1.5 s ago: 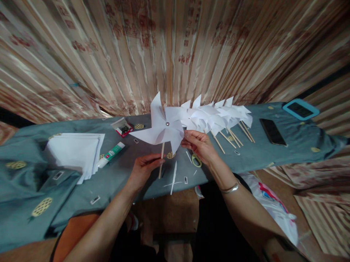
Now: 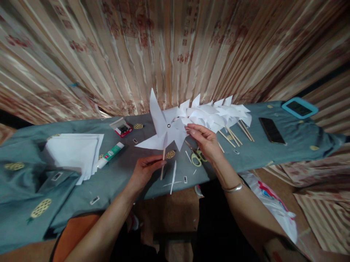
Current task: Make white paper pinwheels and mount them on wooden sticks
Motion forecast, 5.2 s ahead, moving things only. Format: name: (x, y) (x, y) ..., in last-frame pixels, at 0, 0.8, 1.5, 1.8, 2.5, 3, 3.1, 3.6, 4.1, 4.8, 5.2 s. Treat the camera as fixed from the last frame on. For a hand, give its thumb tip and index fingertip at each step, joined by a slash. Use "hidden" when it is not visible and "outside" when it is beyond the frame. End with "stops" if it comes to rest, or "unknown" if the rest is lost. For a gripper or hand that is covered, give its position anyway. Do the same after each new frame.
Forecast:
white paper pinwheel on a wooden stick: (168, 128) (167, 127) (149, 121) (150, 121) (169, 129) (175, 133) (174, 133) (174, 132) (172, 132) stops
left hand: (167, 161)/(166, 157) (168, 161)/(167, 157) (161, 156)/(160, 151) (160, 156)/(160, 151) (170, 165)/(169, 161) (172, 168)/(171, 164) (172, 168)/(170, 164) (172, 168)/(170, 164) stops
right hand: (190, 131)/(189, 127) (174, 147)/(173, 145) (156, 168)/(159, 169) (156, 167)/(159, 169) (193, 126)/(189, 126) (187, 132)/(187, 132) (186, 133)/(186, 133) (184, 134)/(185, 135) (182, 135)/(182, 136) (173, 143)/(174, 150) (200, 126)/(199, 128)

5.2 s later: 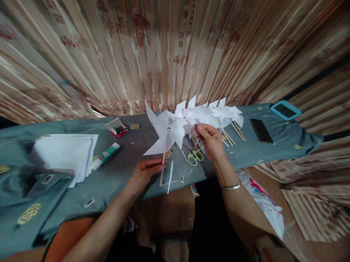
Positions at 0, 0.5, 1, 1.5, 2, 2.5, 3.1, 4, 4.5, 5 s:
white paper pinwheel on a wooden stick: (168, 131) (168, 131) (165, 131) (165, 131) (163, 128) (165, 127) (175, 140) (160, 127) (183, 114) (176, 122)
right hand: (196, 127)/(194, 128) (184, 134)/(184, 132) (179, 140)/(178, 140) (168, 147)/(170, 150) (157, 160)/(158, 159) (162, 154)/(164, 155) (184, 159)/(185, 161) (161, 156)/(164, 159) (187, 138)/(188, 140) (184, 141)/(185, 144)

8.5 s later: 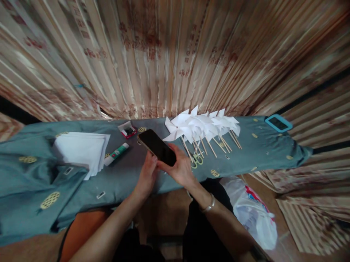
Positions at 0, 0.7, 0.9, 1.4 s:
left hand: (158, 155)/(161, 147) (144, 144)/(155, 144) (143, 147)/(156, 147) (143, 147)/(156, 146)
right hand: (157, 162)/(167, 144) (161, 165)/(161, 162) (158, 170)/(158, 163) (161, 163)/(162, 165)

